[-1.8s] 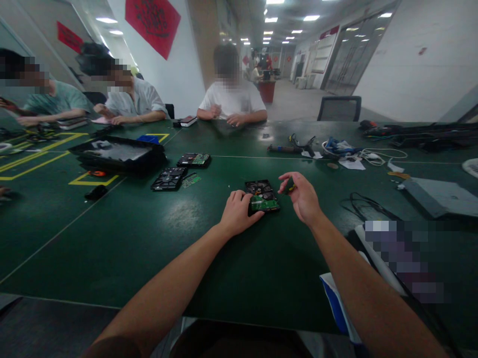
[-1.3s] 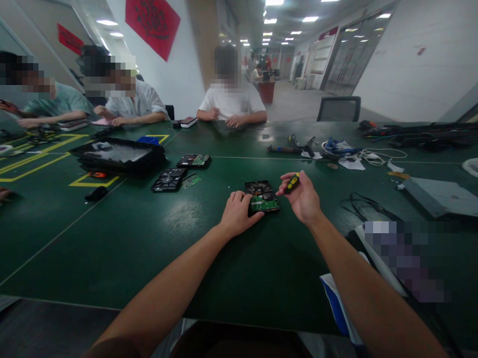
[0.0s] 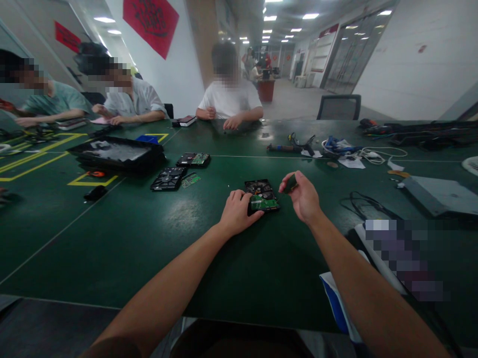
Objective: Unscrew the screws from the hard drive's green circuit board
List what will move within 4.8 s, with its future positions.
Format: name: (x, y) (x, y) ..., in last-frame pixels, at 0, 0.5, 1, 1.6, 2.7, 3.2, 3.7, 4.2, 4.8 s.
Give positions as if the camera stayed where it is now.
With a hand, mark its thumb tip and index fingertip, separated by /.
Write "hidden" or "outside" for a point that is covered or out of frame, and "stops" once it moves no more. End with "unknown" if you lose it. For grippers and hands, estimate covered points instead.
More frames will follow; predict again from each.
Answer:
right hand: (298, 171)/(287, 180) (305, 168)/(284, 176) (300, 171)/(287, 176) (288, 176)/(280, 182) (286, 178)/(281, 180) (307, 169)/(284, 183) (300, 171)/(286, 178) (299, 172)/(286, 181) (288, 177)/(286, 185)

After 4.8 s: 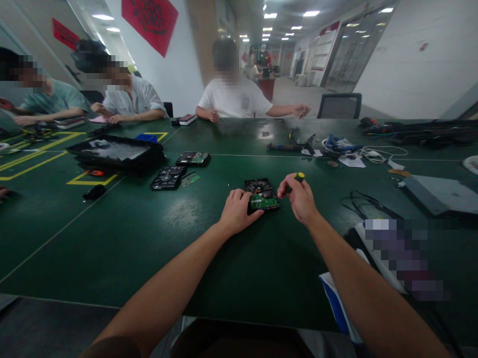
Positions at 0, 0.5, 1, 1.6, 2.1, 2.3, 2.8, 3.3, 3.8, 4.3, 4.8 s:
right hand: (289, 175)/(287, 184) (299, 171)/(286, 182) (305, 169)/(288, 179) (300, 172)/(288, 180) (299, 172)/(291, 179) (305, 171)/(293, 179) (298, 172)/(290, 180) (310, 168)/(287, 178) (305, 171)/(291, 179) (303, 170)/(288, 172) (304, 171)/(292, 178)

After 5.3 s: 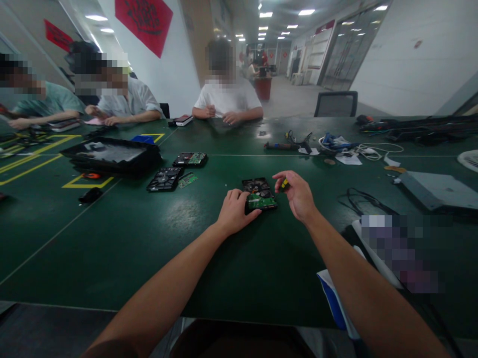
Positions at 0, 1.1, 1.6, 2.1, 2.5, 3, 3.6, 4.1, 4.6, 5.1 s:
black and yellow screwdriver: (284, 186) (288, 185) (288, 184) (287, 183) (285, 185) (284, 185) (290, 182) (287, 183) (296, 184) (294, 198)
right hand: (287, 174)/(276, 177) (298, 170)/(289, 180) (298, 170)/(289, 180) (301, 167)/(283, 178) (293, 170)/(287, 179) (290, 170)/(278, 174) (305, 164)/(286, 177) (295, 167)/(289, 175) (314, 162)/(302, 174) (280, 187)/(282, 187)

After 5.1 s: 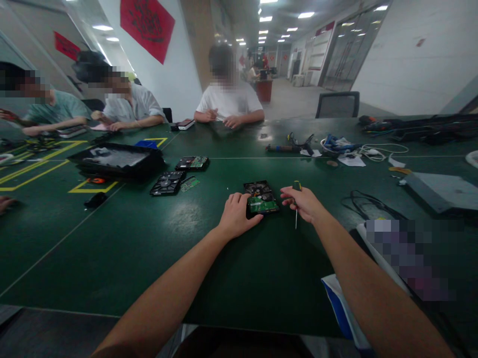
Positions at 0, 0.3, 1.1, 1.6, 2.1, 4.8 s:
black and yellow screwdriver: (297, 201) (292, 205) (282, 199) (279, 200) (279, 198) (284, 196)
black hard drive: (261, 197) (261, 198) (261, 203) (261, 205) (262, 207) hidden
green circuit board: (264, 206) (263, 206) (266, 213) (263, 214) (265, 215) hidden
black hard drive: (168, 183) (168, 183) (182, 184) (212, 182) (234, 180) (247, 181)
green circuit board: (190, 184) (190, 184) (190, 184) (233, 181) (253, 182) (269, 182)
left hand: (262, 215)/(253, 194) (234, 192)/(227, 182) (192, 190)/(190, 181) (222, 196)/(220, 180) (241, 192)/(243, 178) unknown
right hand: (282, 190)/(284, 190) (275, 195)/(275, 192) (275, 200)/(275, 200) (272, 203)/(274, 202) (272, 204)/(274, 203) (274, 199)/(277, 202)

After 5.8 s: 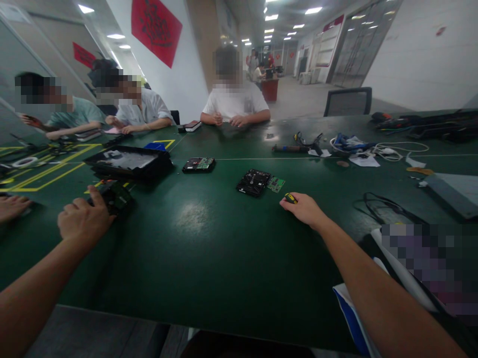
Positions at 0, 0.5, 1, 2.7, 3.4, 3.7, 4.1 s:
black hard drive: (112, 199) (108, 202) (105, 205) (128, 209) stops
green circuit board: (121, 195) (145, 201) (145, 201) (145, 201) (184, 195) (186, 210) (173, 210)

